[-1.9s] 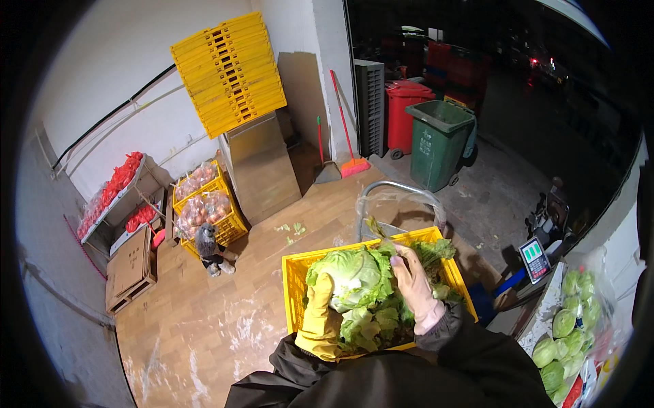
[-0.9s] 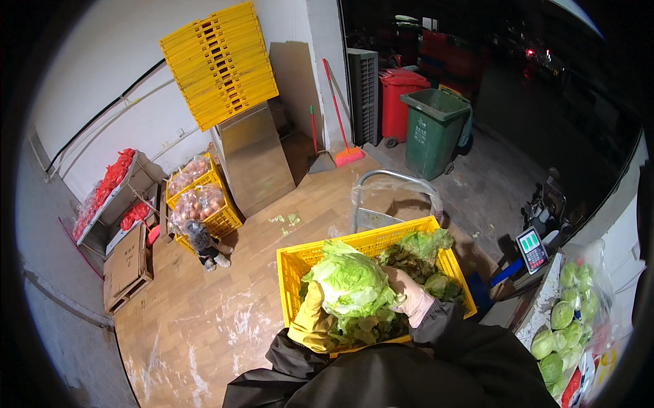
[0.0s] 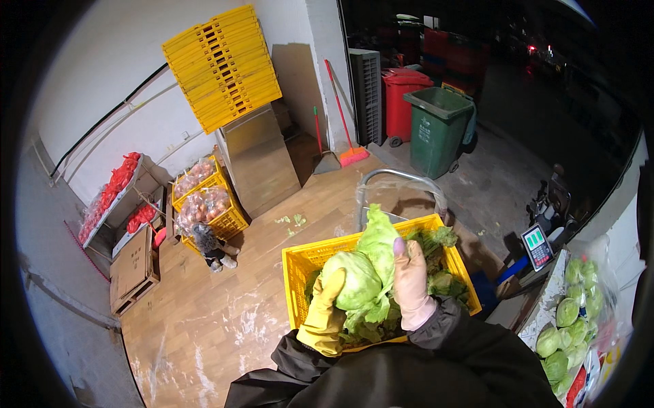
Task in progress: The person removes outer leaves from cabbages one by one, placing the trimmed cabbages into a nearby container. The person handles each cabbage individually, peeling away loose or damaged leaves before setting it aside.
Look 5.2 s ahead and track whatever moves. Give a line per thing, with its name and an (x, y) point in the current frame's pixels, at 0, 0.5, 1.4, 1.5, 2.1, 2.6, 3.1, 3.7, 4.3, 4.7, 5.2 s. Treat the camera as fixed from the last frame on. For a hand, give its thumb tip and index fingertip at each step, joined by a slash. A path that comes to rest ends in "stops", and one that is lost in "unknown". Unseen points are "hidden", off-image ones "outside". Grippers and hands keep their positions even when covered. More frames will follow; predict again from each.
pale green cabbage: (352, 280) (316, 290) (357, 278) (355, 279) (336, 280) (340, 286) (332, 280) (336, 280) (333, 287) (315, 282) (313, 297)
left hand: (343, 275)/(345, 260) (321, 282)/(337, 272) (345, 281)/(358, 275) (362, 288)/(351, 269) (338, 280)/(335, 267) (302, 273)/(331, 262) (301, 272)/(327, 259) (304, 265)/(333, 258) (319, 286)/(318, 268) (307, 288)/(297, 270) (273, 286)/(311, 269)
right hand: (397, 245)/(391, 243) (418, 231)/(390, 233) (372, 247)/(361, 242) (378, 244)/(370, 240) (360, 277)/(353, 262) (382, 302)/(381, 298) (361, 289)/(353, 275) (363, 265)/(352, 256) (367, 291)/(357, 259) (359, 290)/(355, 268) (360, 289)/(370, 258)

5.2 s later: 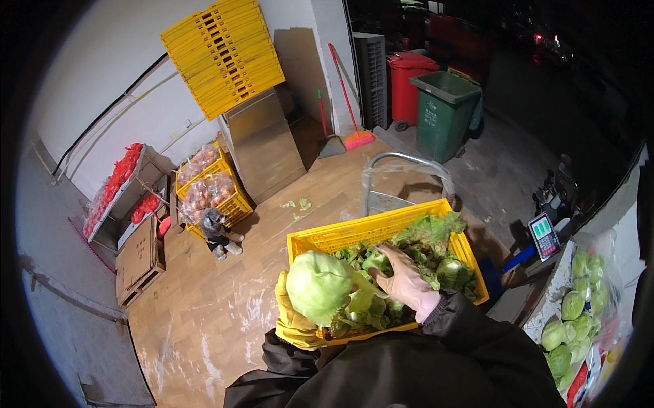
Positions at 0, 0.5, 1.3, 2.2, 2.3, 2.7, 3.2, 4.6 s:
pale green cabbage: (319, 287) (439, 289) hidden (583, 364) stops
small green cabbage: (453, 273) (453, 273) (453, 273) (441, 285) (443, 279) (436, 275) (401, 271) (339, 277)
left hand: (277, 274)/(316, 256) (340, 255)/(365, 254) (453, 284)/(453, 296) (433, 283)/(420, 280) (432, 291)/(425, 278) (423, 261)/(436, 264) (386, 255)/(383, 246) (327, 264)/(334, 243)
right hand: (366, 277)/(376, 244) (398, 266)/(389, 239) (575, 354)/(591, 348) (484, 291)/(481, 282) (450, 283)/(461, 267) (424, 292)/(432, 274) (429, 255)/(429, 229) (415, 209)/(398, 214)

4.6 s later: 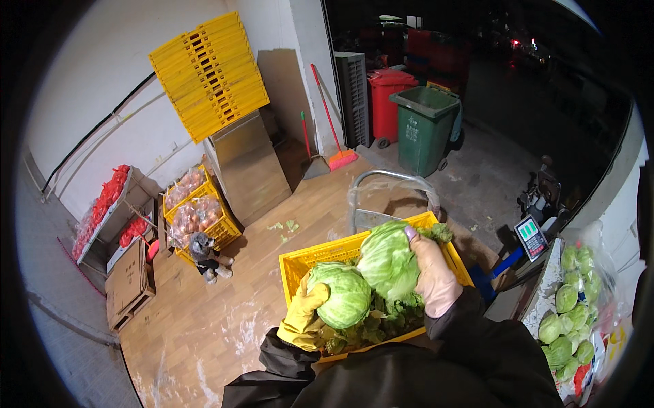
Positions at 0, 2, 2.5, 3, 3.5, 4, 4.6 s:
small green cabbage: (339, 294) (547, 390) (549, 398) (568, 367) stops
large leafy cabbage: (434, 237) (434, 237) (434, 237) (412, 248) (398, 264) (380, 247) (384, 245)
left hand: (326, 283)/(331, 262) (428, 281)/(431, 296) (411, 277)/(389, 257) (395, 264)/(399, 255) (384, 280)/(386, 279) (378, 275)/(377, 275) (348, 271)/(328, 249)
right hand: (406, 224)/(390, 231) (549, 388)/(554, 395) (567, 394)/(571, 390) (472, 291)/(466, 292) (423, 263)/(419, 264) (415, 256)/(398, 251) (408, 228)/(391, 229)

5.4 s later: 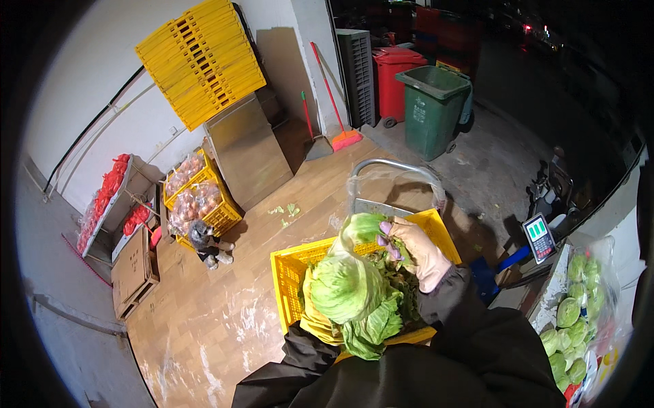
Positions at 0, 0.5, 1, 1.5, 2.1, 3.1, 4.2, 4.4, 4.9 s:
large leafy cabbage: (345, 287) (363, 262) (384, 261) (380, 265) (382, 275) (348, 274) (366, 298) (366, 294) (336, 283)
left hand: (306, 263)/(336, 252) (343, 274)/(334, 250) (334, 275)/(330, 271) (358, 276)/(354, 280) (341, 278)/(333, 272) (325, 288)/(335, 254) (332, 275)/(359, 270) (361, 297)/(355, 271) (347, 290)/(322, 262)
right hand: (387, 225)/(379, 230) (364, 281)/(374, 221) (419, 234)/(386, 234) (408, 246)/(386, 240) (404, 242)/(374, 244) (384, 249)/(380, 242) (358, 273)/(363, 266) (370, 245)/(367, 252) (373, 280)/(361, 253)

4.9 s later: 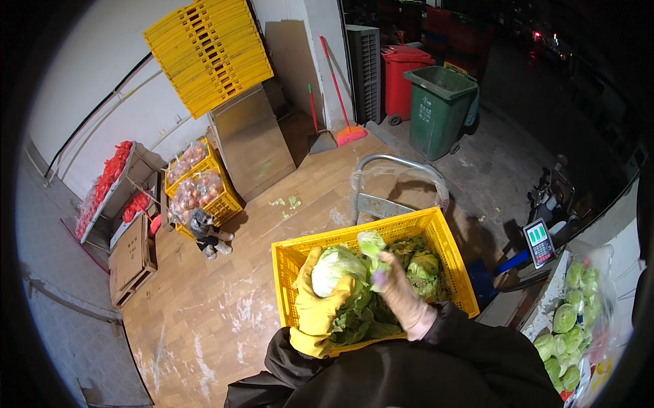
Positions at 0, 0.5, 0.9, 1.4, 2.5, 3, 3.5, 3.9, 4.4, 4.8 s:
large leafy cabbage: (339, 275) (345, 282) (347, 286) (342, 286) (283, 286) (307, 284) (311, 282) (296, 280) (336, 274) (405, 272)
left hand: (349, 283)/(325, 254) (362, 296)/(331, 255) (361, 300)/(335, 261) (296, 281)/(317, 260) (312, 271)/(305, 255) (273, 272)/(305, 250) (270, 273)/(305, 250) (334, 279)/(326, 254) (316, 248)/(354, 252) (383, 279)/(379, 271)
right hand: (377, 274)/(364, 247) (346, 289)/(343, 264) (354, 287)/(360, 281) (385, 260)/(377, 255) (417, 241)/(404, 237) (369, 266)/(374, 272) (330, 303)/(346, 293) (379, 291)/(387, 288) (371, 276)/(372, 241) (435, 256)/(400, 249)

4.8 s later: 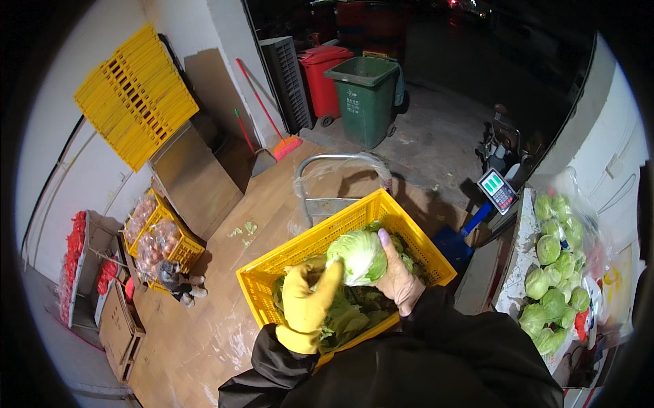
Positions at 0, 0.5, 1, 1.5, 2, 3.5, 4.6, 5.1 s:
large leafy cabbage: (357, 257) (394, 254) (414, 299) (455, 269) (567, 316) (576, 304) stops
dark green cabbage: (388, 249) (388, 249) (388, 249) (388, 249) (388, 249) (380, 257) (311, 278) (296, 294)
left hand: (340, 271)/(335, 265) (381, 265)/(381, 256) (312, 257)/(309, 256) (344, 275)/(332, 278) (368, 277)/(355, 284) (376, 264)/(370, 263) (290, 266)/(308, 254) (266, 280)/(290, 263)
right hand: (386, 233)/(351, 238) (416, 245)/(397, 234) (451, 259)/(380, 274) (489, 257)/(456, 247) (578, 319)/(575, 316) (390, 264)/(402, 249) (334, 201)/(328, 199) (322, 264)/(314, 261)

